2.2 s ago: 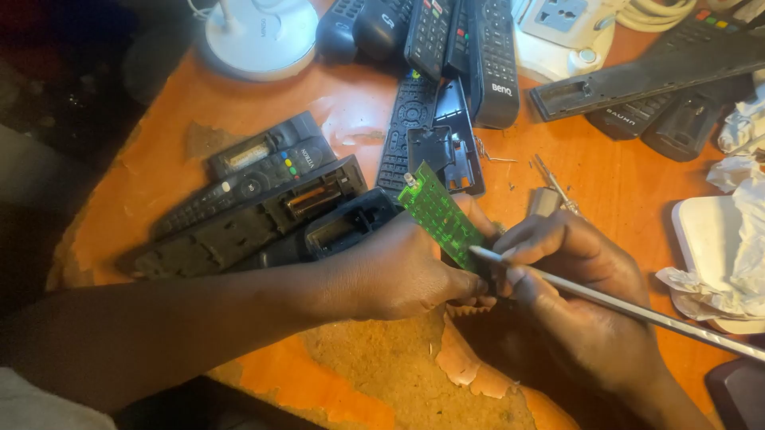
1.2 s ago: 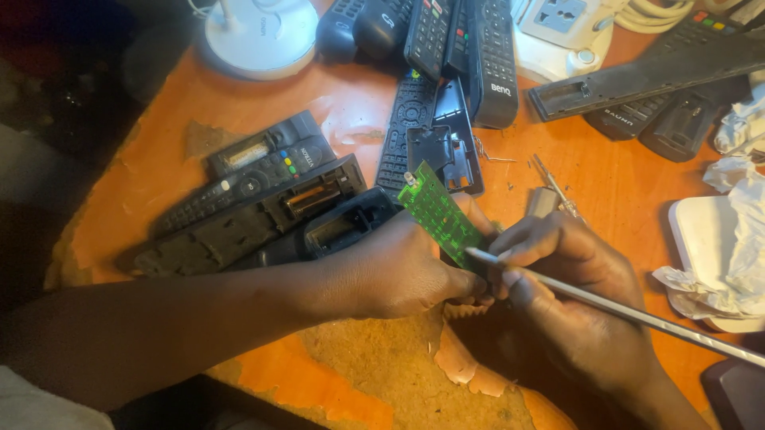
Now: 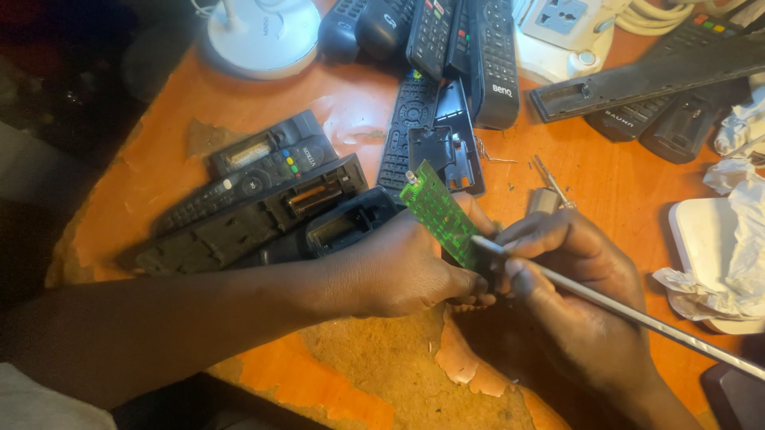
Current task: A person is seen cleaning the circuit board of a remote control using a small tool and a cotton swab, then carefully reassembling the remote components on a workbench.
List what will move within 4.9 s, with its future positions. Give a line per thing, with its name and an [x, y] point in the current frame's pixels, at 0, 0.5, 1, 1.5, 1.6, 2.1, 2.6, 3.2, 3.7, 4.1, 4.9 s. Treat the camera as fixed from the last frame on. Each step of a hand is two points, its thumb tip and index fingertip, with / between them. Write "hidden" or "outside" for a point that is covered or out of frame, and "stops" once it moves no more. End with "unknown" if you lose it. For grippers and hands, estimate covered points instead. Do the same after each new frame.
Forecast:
long metal screwdriver shaft: [619, 307] [617, 307] [615, 310] [614, 313] [619, 309] [614, 317] [612, 322] [617, 323] [616, 314] [615, 310] [619, 266]
left hand: [495, 289]/[494, 257] [493, 290]/[494, 273] [494, 296]/[496, 272] [496, 296]/[494, 276] [494, 287]/[497, 255] [496, 294]/[494, 260] [504, 294]/[492, 260] [502, 296]/[493, 286] [505, 295]/[494, 281] [517, 295]/[500, 271] [491, 286]/[516, 289]
right hand: [511, 264]/[515, 263] [510, 265]/[514, 268] [510, 270]/[509, 269] [504, 269]/[503, 272] [510, 261]/[511, 260] [505, 272]/[502, 270] [502, 280]/[498, 281] [507, 276]/[502, 277] [503, 282]/[505, 285] [500, 283]/[509, 288] [516, 265]/[506, 264]

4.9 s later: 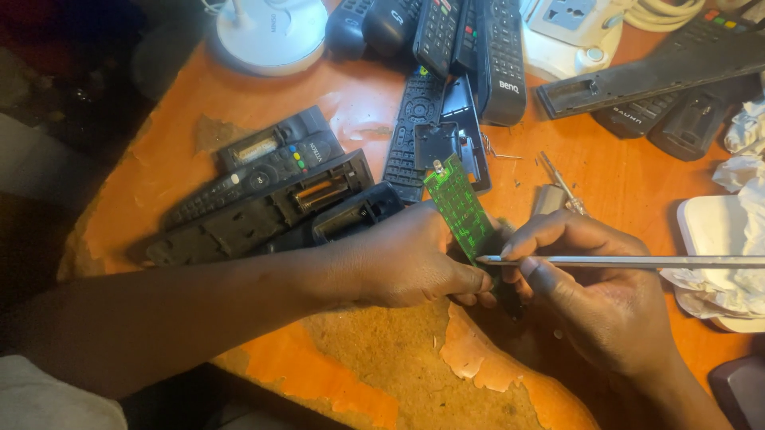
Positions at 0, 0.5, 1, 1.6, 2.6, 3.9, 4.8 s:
long metal screwdriver shaft: [626, 262] [628, 258] [624, 260] [620, 259] [623, 260] [624, 249] [638, 244]
right hand: [522, 261]/[512, 260] [521, 261]/[512, 261] [518, 261]/[508, 260] [521, 260]/[510, 262] [517, 261]/[508, 264] [521, 251]/[506, 252] [545, 226]/[534, 232]

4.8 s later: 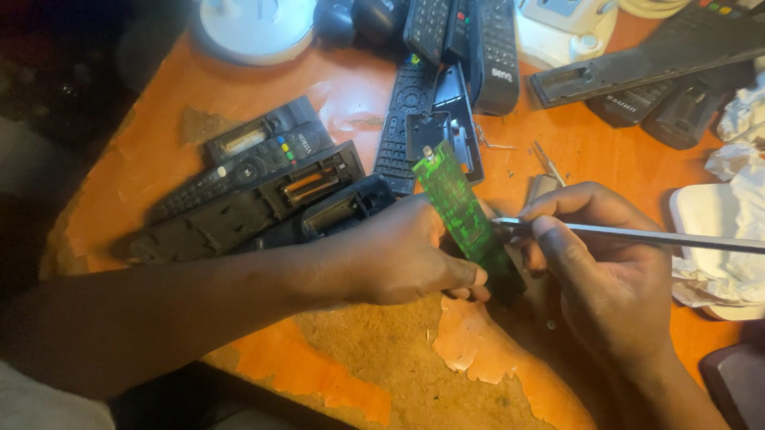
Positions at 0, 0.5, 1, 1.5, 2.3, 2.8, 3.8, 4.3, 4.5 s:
green remote circuit board: [471, 226] [486, 224] [518, 239] [501, 241] [491, 307] [488, 310] [494, 320] stops
long metal screwdriver shaft: [633, 235] [603, 280] [641, 274] [627, 260] [690, 256] [653, 279] [610, 303] [598, 303] [597, 304]
left hand: [483, 275]/[505, 269] [489, 264]/[498, 267] [487, 222]/[491, 114] [462, 239]/[485, 188] [433, 220]/[504, 250] [465, 263]/[505, 234] [471, 273]/[499, 240] [463, 259]/[489, 248] [468, 271]/[497, 244]
right hand: [540, 218]/[528, 224] [518, 221]/[510, 224] [541, 226]/[537, 245] [528, 226]/[536, 249] [604, 259]/[598, 242] [619, 284]/[605, 265] [546, 295]/[537, 297] [541, 300]/[532, 305] [540, 302]/[530, 307]

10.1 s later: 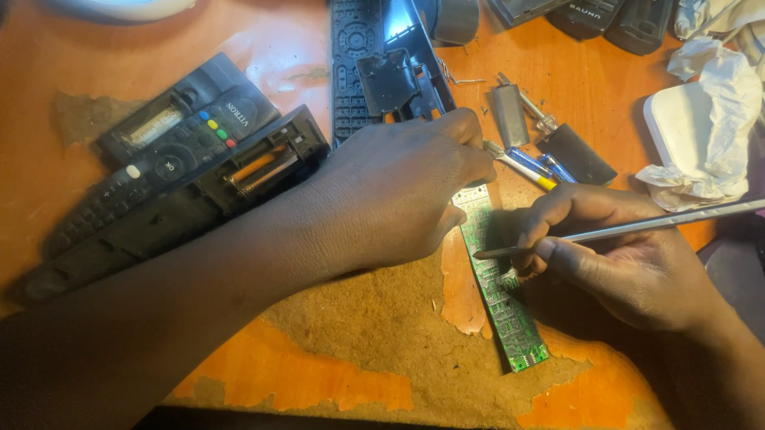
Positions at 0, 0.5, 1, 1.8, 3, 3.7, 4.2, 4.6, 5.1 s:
long metal screwdriver shaft: [624, 229] [622, 231] [622, 224] [621, 227] [623, 217] stops
left hand: [461, 225]/[482, 178] [460, 226]/[485, 178] [461, 225]/[482, 182] [463, 225]/[485, 178] [462, 220]/[479, 213] [464, 226]/[482, 212] [461, 225]/[478, 213] [463, 226]/[482, 208] [465, 228]/[486, 211]
right hand: [543, 244]/[527, 248] [541, 248]/[527, 255] [543, 236]/[527, 238] [544, 244]/[524, 245] [553, 220]/[535, 237] [550, 216]/[530, 229] [551, 229]/[531, 247] [549, 225]/[528, 240] [563, 217]/[543, 222]

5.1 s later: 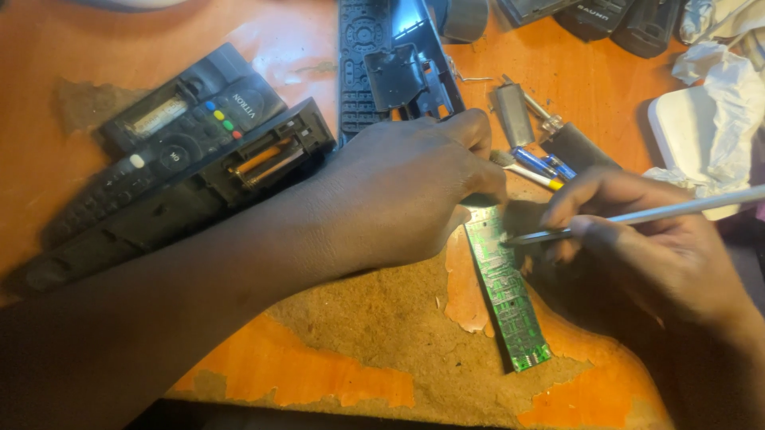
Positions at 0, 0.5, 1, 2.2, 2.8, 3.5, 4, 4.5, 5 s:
long metal screwdriver shaft: [638, 217] [626, 235] [630, 230] [634, 230] [639, 233] [632, 235] [626, 230] [624, 228] [626, 234]
left hand: [473, 227]/[495, 210] [448, 205]/[482, 218] [454, 207]/[483, 220] [466, 219]/[487, 219] [470, 224]/[490, 215] [462, 217]/[488, 218] stops
right hand: [573, 218]/[551, 223] [564, 237]/[552, 249] [566, 235]/[555, 242] [565, 235]/[555, 245] [561, 240]/[555, 251] [558, 244]/[547, 254] [564, 236]/[551, 238] [560, 233]/[545, 230] [562, 242]/[549, 246]

